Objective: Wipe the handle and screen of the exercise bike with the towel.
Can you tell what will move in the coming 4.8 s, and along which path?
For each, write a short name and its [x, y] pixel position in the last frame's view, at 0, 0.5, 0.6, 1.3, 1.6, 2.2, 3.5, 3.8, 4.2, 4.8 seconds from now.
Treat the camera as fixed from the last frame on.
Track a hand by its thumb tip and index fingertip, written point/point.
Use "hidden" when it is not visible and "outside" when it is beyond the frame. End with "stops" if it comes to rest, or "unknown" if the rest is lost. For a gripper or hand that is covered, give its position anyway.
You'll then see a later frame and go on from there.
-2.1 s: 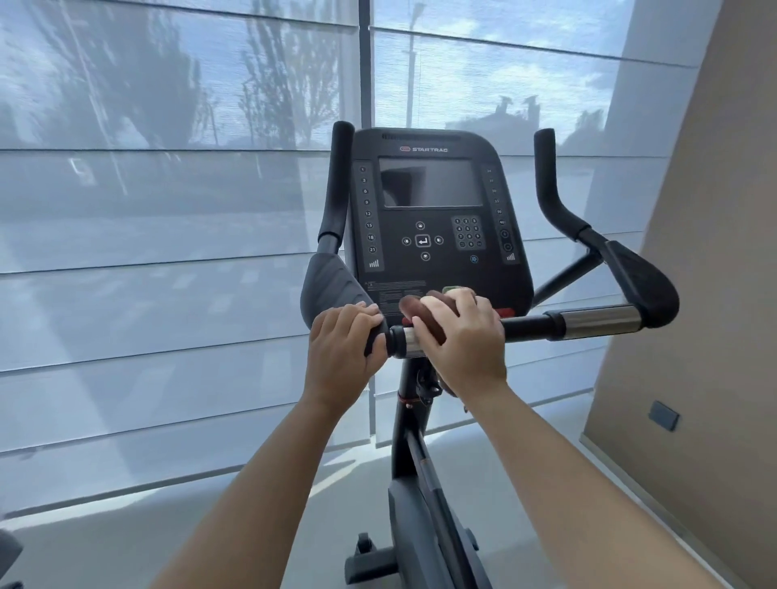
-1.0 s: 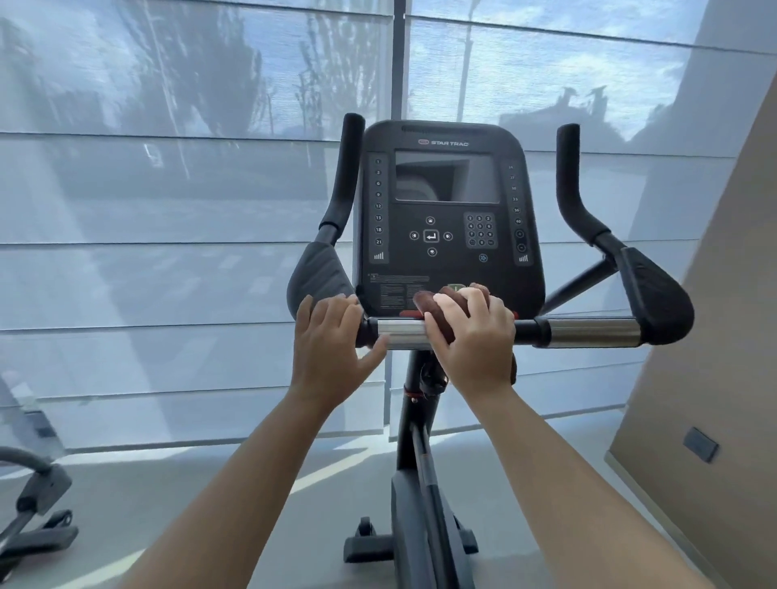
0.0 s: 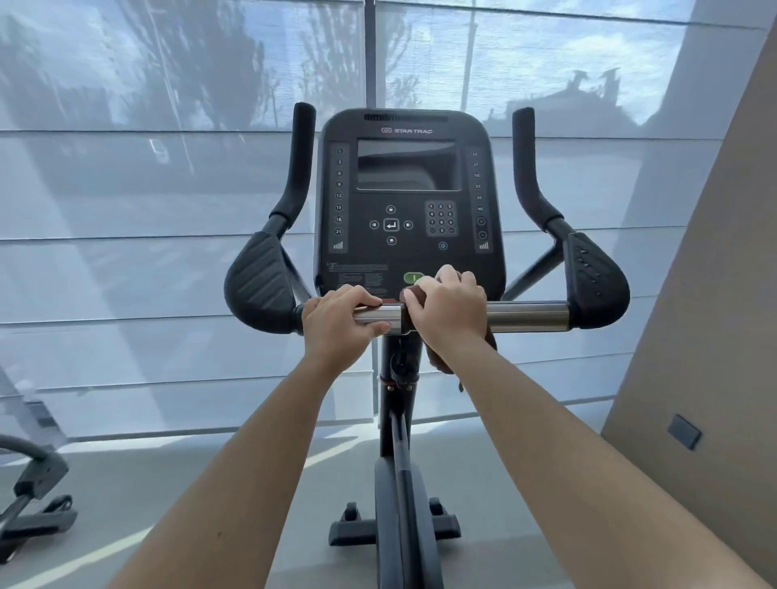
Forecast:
brown folded towel: [443, 321] [477, 303] [482, 310] [531, 308] [491, 306] [494, 304] [552, 305] [625, 257] [634, 309] [621, 269]
left hand: [388, 320]/[377, 302] [386, 323]/[378, 304] [386, 323]/[378, 303] [446, 321]/[440, 301] [447, 324]/[440, 305] [445, 326]/[440, 306] [497, 307]/[480, 286] [588, 300]/[567, 272] [589, 308]/[571, 288] [599, 308]/[573, 291]
right hand: [411, 286]/[423, 287] [461, 290]/[470, 276] [472, 297]/[481, 284] [518, 293]/[526, 287] [467, 294]/[476, 293] [475, 297]/[484, 292] [538, 285]/[539, 271] [611, 236]/[608, 220] [611, 302]/[607, 279] [601, 253]/[588, 230]

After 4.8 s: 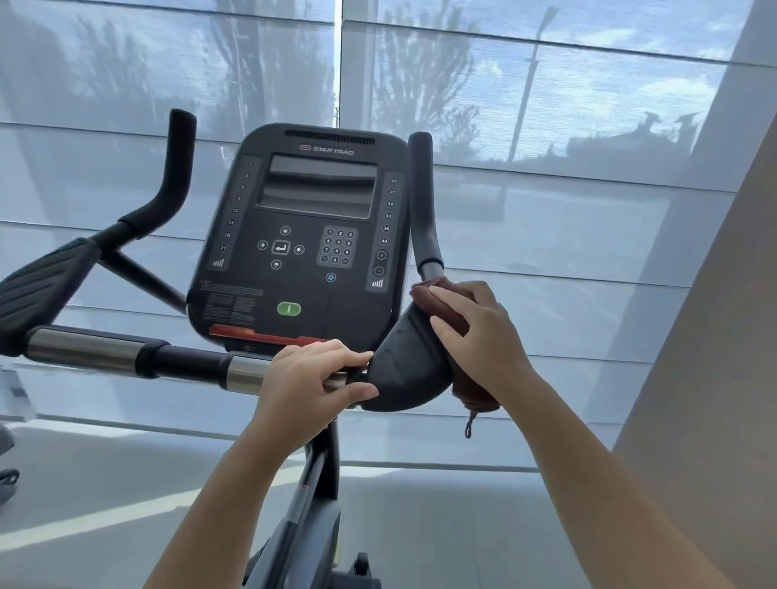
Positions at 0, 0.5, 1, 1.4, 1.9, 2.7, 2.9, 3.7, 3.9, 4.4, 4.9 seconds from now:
brown folded towel: [459, 338] [454, 323] [455, 319] [439, 341] [432, 422] [416, 387] [406, 395] [468, 364] [473, 321] [476, 259] [446, 242]
left hand: [379, 387]/[373, 357] [379, 385]/[373, 357] [380, 383]/[373, 354] [368, 384]/[374, 352] [368, 386]/[372, 355] [368, 382]/[375, 357] [367, 382]/[372, 355] [393, 349]/[386, 346] [422, 305]/[418, 293] [424, 262]/[419, 236] [414, 263]/[418, 240]
right hand: [436, 313]/[426, 282] [419, 297]/[411, 270] [423, 285]/[418, 259] [403, 319]/[395, 292] [413, 384]/[423, 342] [400, 371]/[424, 354] [388, 376]/[417, 359] [450, 332]/[448, 302] [463, 290]/[464, 265] [462, 243]/[465, 217] [430, 232]/[427, 208]

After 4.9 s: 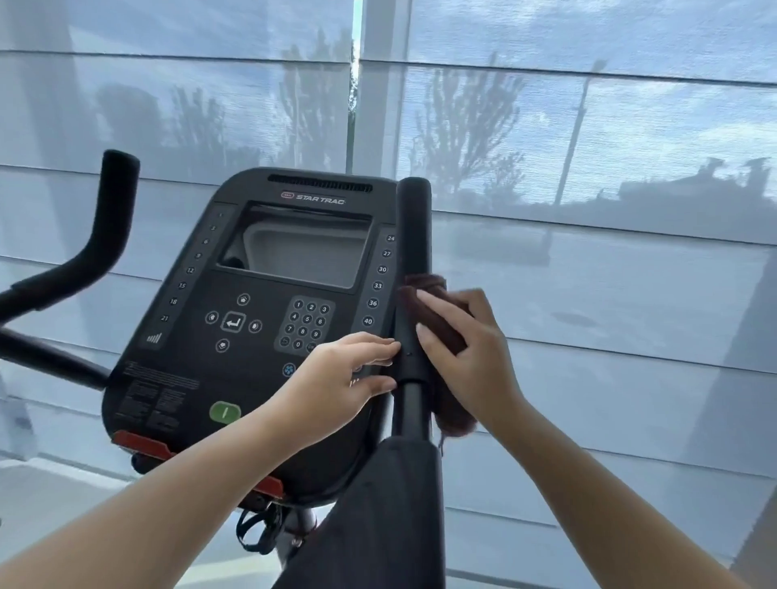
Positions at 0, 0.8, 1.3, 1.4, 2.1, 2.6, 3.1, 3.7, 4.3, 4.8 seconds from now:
brown folded towel: [444, 344] [417, 330] [434, 233] [428, 252] [457, 244] [446, 343] [446, 293] [448, 347] [442, 246] [447, 272]
left hand: [391, 375]/[402, 337] [396, 379]/[396, 349] [398, 386]/[396, 367] [398, 386]/[395, 358] [397, 388]/[402, 356] [418, 386]/[419, 363] [414, 385]/[413, 355] [403, 379]/[398, 352] [420, 325]/[421, 307] [405, 332]/[416, 305]
right hand: [419, 326]/[416, 289] [392, 324]/[381, 305] [413, 218]/[418, 187] [411, 245]/[416, 206] [442, 222]/[453, 188] [422, 325]/[423, 288] [432, 278]/[443, 243] [435, 337]/[444, 300] [438, 235]/[442, 198] [444, 261]/[443, 230]

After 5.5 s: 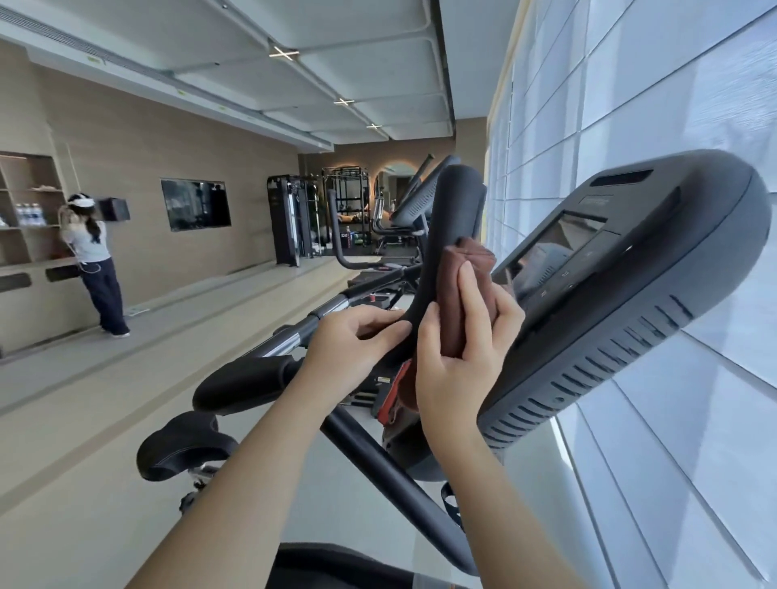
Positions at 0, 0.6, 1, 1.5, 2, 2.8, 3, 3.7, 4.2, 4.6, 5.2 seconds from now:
brown folded towel: [453, 318] [475, 261] [479, 296] [473, 275] [485, 236] [464, 281] [455, 313] [474, 272] [467, 273] [448, 338] [322, 524]
left hand: [409, 322]/[417, 310] [413, 320]/[420, 309] [408, 321]/[412, 304] [409, 325]/[418, 297] [400, 327]/[419, 301] [401, 326]/[409, 307] [391, 328]/[390, 310] [419, 322]/[400, 305] [404, 329]/[408, 305] [387, 354]/[396, 320] [218, 566]/[191, 540]
right hand: [436, 303]/[464, 264] [460, 254]/[487, 213] [460, 280]/[490, 240] [454, 269]/[485, 228] [472, 213]/[506, 167] [452, 273]/[477, 246] [443, 305]/[462, 282] [456, 258]/[490, 226] [453, 262]/[484, 230] [429, 333]/[462, 301] [287, 532]/[287, 463]

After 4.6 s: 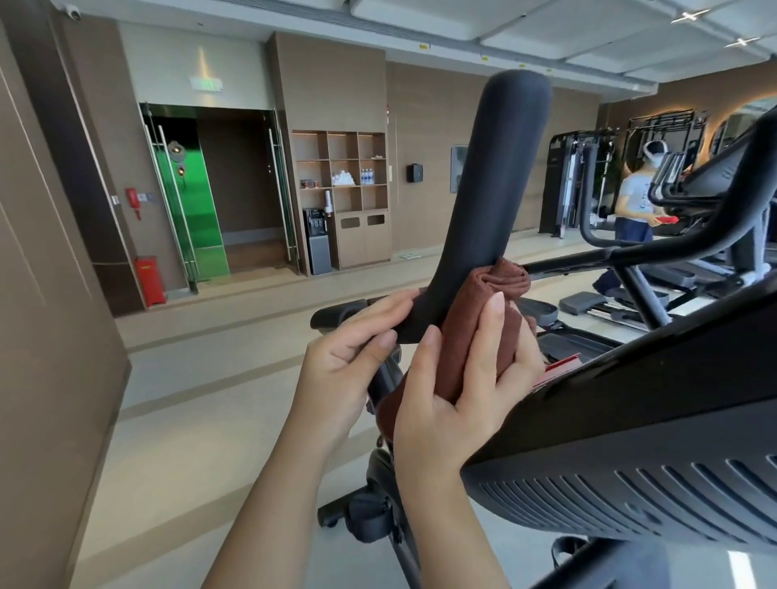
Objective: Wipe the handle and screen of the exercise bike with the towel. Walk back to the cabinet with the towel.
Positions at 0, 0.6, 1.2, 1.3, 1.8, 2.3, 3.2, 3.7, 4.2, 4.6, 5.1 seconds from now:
brown folded towel: [461, 340] [279, 449] [144, 392] [135, 379] [185, 337] [224, 286] [261, 250] [296, 234] [304, 224] [316, 220] [330, 211]
left hand: [397, 333]/[416, 299] [229, 430]/[231, 405] [100, 404]/[101, 392] [83, 389]/[84, 379] [149, 342]/[152, 335] [204, 289]/[206, 285] [249, 252]/[250, 247] [288, 235]/[288, 233] [297, 226]/[297, 224] [308, 222]/[308, 220] [323, 212]/[323, 210]
right hand: [440, 326]/[500, 298] [258, 436]/[276, 387] [133, 389]/[125, 360] [124, 379]/[115, 351] [179, 334]/[177, 316] [215, 282]/[219, 272] [257, 248]/[259, 242] [292, 232]/[293, 228] [301, 223]/[302, 219] [313, 219]/[314, 216] [327, 210]/[328, 207]

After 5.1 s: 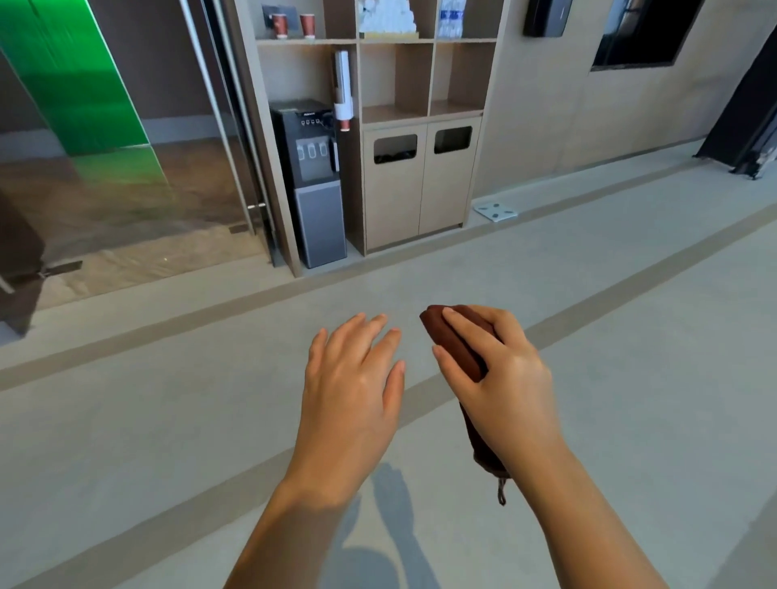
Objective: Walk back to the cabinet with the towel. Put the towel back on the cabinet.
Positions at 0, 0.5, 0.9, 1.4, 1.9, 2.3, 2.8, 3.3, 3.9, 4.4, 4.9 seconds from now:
brown folded towel: [471, 372] [362, 186] [351, 157] [361, 110] [336, 92] [311, 68] [301, 35] [282, 25] [285, 32] [279, 29] [263, 30]
left hand: [397, 367]/[393, 334] [334, 184]/[333, 173] [328, 159]/[327, 155] [343, 117]/[341, 108] [321, 97]/[319, 90] [299, 69]/[296, 60] [288, 38]/[283, 29] [276, 30]/[270, 26] [274, 30]/[268, 28] [268, 31]/[263, 27] [262, 35]/[257, 30]
right hand: [437, 348]/[445, 310] [345, 178]/[349, 160] [340, 152]/[342, 139] [353, 105]/[354, 95] [327, 89]/[328, 80] [302, 63]/[303, 55] [293, 30]/[292, 21] [273, 19]/[270, 10] [280, 29]/[275, 23] [283, 36]/[277, 25] [264, 37]/[257, 24]

